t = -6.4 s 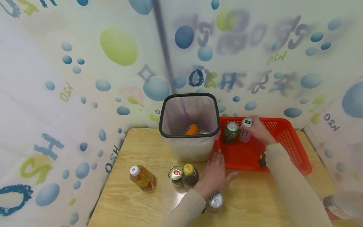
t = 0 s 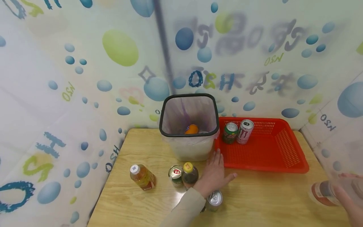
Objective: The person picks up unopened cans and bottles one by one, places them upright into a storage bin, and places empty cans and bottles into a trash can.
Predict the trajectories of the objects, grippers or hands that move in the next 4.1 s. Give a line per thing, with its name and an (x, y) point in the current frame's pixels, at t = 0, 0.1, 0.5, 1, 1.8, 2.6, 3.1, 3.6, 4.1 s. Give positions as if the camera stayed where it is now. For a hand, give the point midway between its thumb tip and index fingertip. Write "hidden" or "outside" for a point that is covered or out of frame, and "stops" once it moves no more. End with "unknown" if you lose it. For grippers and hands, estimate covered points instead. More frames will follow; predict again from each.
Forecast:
clear water bottle with red cap: hidden (336, 188) (325, 171) (307, 151) (275, 129) (263, 129) stops

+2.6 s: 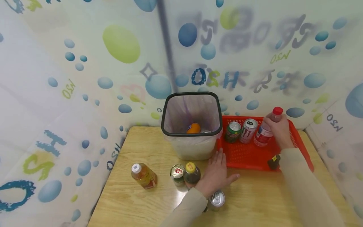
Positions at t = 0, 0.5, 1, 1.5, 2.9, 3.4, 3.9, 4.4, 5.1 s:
right hand: (264, 115) (262, 117) (267, 115) (288, 115) (275, 149) (253, 163) (228, 181) (212, 195) (206, 200)

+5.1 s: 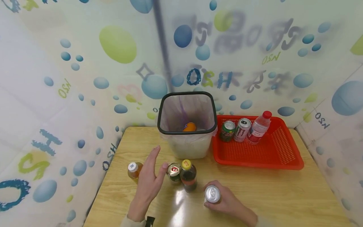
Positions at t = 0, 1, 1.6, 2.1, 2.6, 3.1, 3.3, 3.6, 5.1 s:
orange and green drink can: (212, 195) (237, 188) (265, 174) (285, 151) (287, 135) (280, 131) (277, 131) (273, 133) (271, 134)
left hand: (160, 155) (163, 154) (167, 154) (169, 155) (172, 156) (171, 157) (171, 157) (171, 158) (169, 160)
right hand: (202, 197) (227, 185) (258, 167) (280, 141) (284, 124) (277, 123) (271, 125) (264, 130) (286, 139)

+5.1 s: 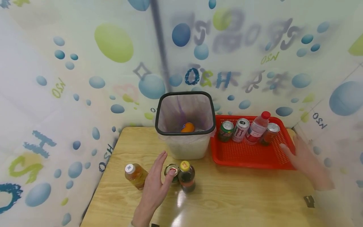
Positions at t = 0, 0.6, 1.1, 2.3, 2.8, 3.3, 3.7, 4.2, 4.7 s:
amber tea bottle with white cap: (136, 175) (136, 175) (136, 175) (138, 176) (135, 170) (136, 158) (158, 145) (202, 145) (226, 145)
left hand: (167, 162) (155, 161) (128, 161) (134, 170) (131, 165) (134, 149) (159, 136) (205, 138) (230, 140)
right hand: (284, 139) (283, 151) stops

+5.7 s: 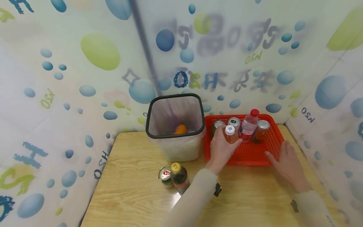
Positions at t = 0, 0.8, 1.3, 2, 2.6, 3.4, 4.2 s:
amber tea bottle with white cap: (230, 137) (225, 142) (223, 142) (220, 144) stops
left hand: (231, 133) (226, 136) (223, 137) (224, 138) (229, 143) (203, 138) (157, 143)

